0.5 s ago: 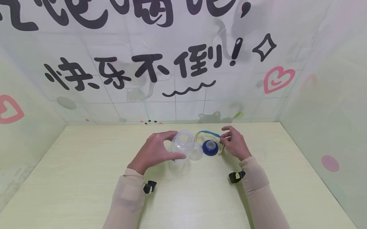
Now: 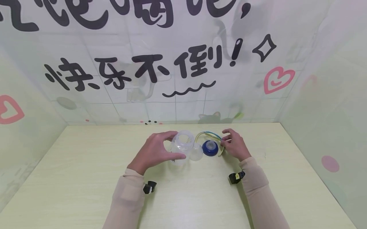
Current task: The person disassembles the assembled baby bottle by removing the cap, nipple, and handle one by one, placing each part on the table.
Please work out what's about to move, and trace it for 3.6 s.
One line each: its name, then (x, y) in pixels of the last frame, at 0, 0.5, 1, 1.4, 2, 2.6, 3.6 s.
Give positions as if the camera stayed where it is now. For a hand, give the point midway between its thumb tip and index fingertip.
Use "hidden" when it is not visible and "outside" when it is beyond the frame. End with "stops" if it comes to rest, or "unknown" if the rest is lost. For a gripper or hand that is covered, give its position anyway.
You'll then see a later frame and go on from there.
right hand: (217, 137) (213, 124) (190, 131) (183, 136) (180, 138) (176, 141) (175, 144)

